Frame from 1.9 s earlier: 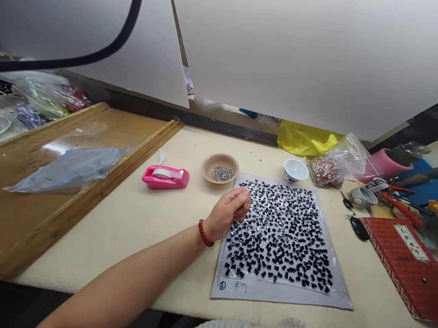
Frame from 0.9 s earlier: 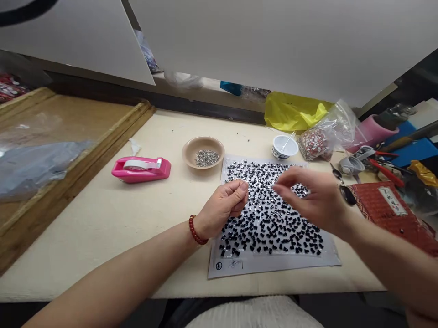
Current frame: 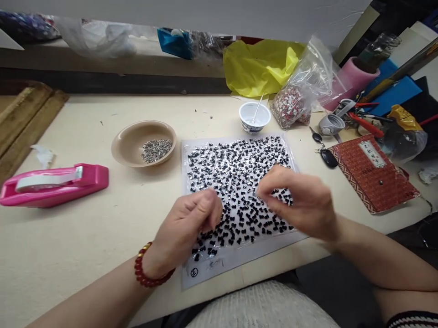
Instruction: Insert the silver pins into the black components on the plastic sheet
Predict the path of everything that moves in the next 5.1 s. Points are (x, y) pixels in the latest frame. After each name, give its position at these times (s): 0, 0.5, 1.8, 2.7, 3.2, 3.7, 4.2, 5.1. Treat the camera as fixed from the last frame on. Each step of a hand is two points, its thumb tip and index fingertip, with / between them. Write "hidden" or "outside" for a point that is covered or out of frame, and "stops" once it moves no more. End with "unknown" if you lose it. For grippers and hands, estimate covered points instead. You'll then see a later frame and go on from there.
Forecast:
bunch of silver pins: hidden hidden hidden (214, 218) (223, 224) hidden hidden hidden
left hand: (215, 191)/(211, 228) (210, 182)/(204, 201) (208, 183)/(204, 201) (242, 217)/(234, 226) (248, 217)/(247, 226) (223, 194)/(227, 210) (228, 197)/(234, 211) (230, 202)/(225, 217)
right hand: (265, 193)/(261, 197) (278, 167)/(275, 171) (267, 165)/(269, 169) (259, 210)/(257, 207) (261, 216)/(260, 220) (274, 170)/(275, 174) stops

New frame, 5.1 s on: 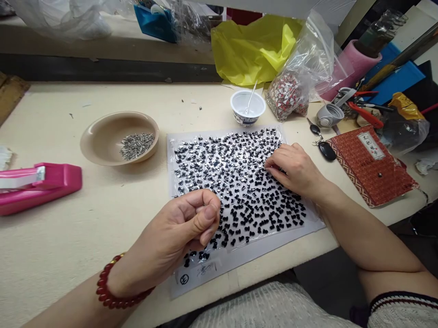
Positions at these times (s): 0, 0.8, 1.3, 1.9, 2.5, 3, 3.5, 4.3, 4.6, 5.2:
bunch of silver pins: hidden (219, 231) hidden hidden hidden hidden hidden hidden hidden (236, 220)
left hand: (220, 204)/(215, 220) (257, 231)/(239, 241) (263, 200)/(264, 222) (242, 192)/(243, 225) (252, 201)/(248, 228) (268, 217)/(259, 244) (258, 206)/(262, 216) (247, 198)/(237, 235) (249, 198)/(242, 224) (267, 214)/(253, 230)
right hand: (268, 166)/(269, 170) (275, 194)/(271, 203) (283, 197)/(285, 200) (277, 160)/(278, 164) (278, 160)/(278, 163) (266, 229)/(264, 223) (283, 163)/(284, 168) (280, 158)/(281, 162) (281, 158)/(282, 162) (264, 219)/(266, 222)

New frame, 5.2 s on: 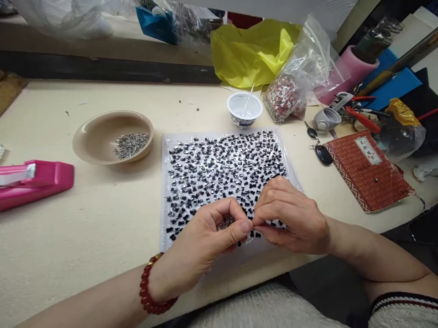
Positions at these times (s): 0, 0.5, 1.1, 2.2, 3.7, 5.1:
left hand: (258, 218)/(244, 234) (258, 221)/(246, 245) (250, 213)/(238, 249) (257, 221)/(244, 235) (229, 191)/(219, 233) (257, 216)/(247, 235)
right hand: (255, 224)/(257, 226) (265, 243)/(260, 245) (271, 166)/(271, 170) (257, 226)/(259, 222) (276, 164)/(277, 168) (254, 217)/(257, 221)

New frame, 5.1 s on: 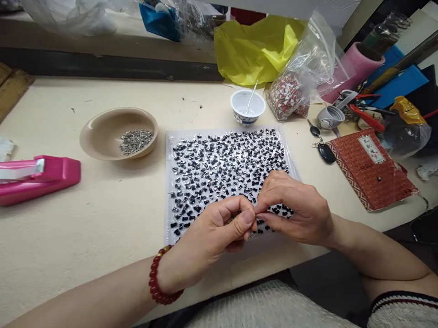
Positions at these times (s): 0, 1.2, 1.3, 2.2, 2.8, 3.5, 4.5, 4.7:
left hand: (260, 212)/(250, 230) (254, 212)/(238, 235) (253, 212)/(237, 235) (267, 241)/(248, 246) (241, 195)/(254, 203) (229, 186)/(217, 228) (263, 231)/(250, 242) (263, 229)/(255, 237)
right hand: (257, 213)/(259, 217) (285, 163)/(285, 167) (285, 163)/(284, 167) (266, 235)/(260, 235) (294, 158)/(294, 163) (289, 160)/(289, 163) (265, 233)/(266, 232) (266, 224)/(267, 226)

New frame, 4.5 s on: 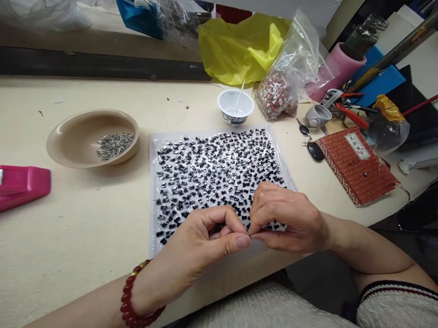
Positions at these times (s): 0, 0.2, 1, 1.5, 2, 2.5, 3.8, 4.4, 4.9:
bunch of silver pins: (218, 229) (219, 229) hidden hidden (207, 221) (221, 240) hidden (215, 230) (220, 234)
left hand: (253, 235)/(240, 248) (252, 233)/(245, 242) (233, 205)/(243, 216) (237, 206)/(241, 223) (238, 210)/(231, 223) (260, 252)/(237, 255) (240, 215)/(224, 242) (250, 233)/(233, 243) (256, 243)/(238, 249)
right hand: (254, 238)/(256, 236) (255, 228)/(257, 230) (279, 162)/(279, 166) (278, 161)/(278, 165) (277, 160)/(277, 164) (259, 222)/(252, 220) (280, 164)/(280, 168) (263, 210)/(264, 208) (250, 246)/(249, 243)

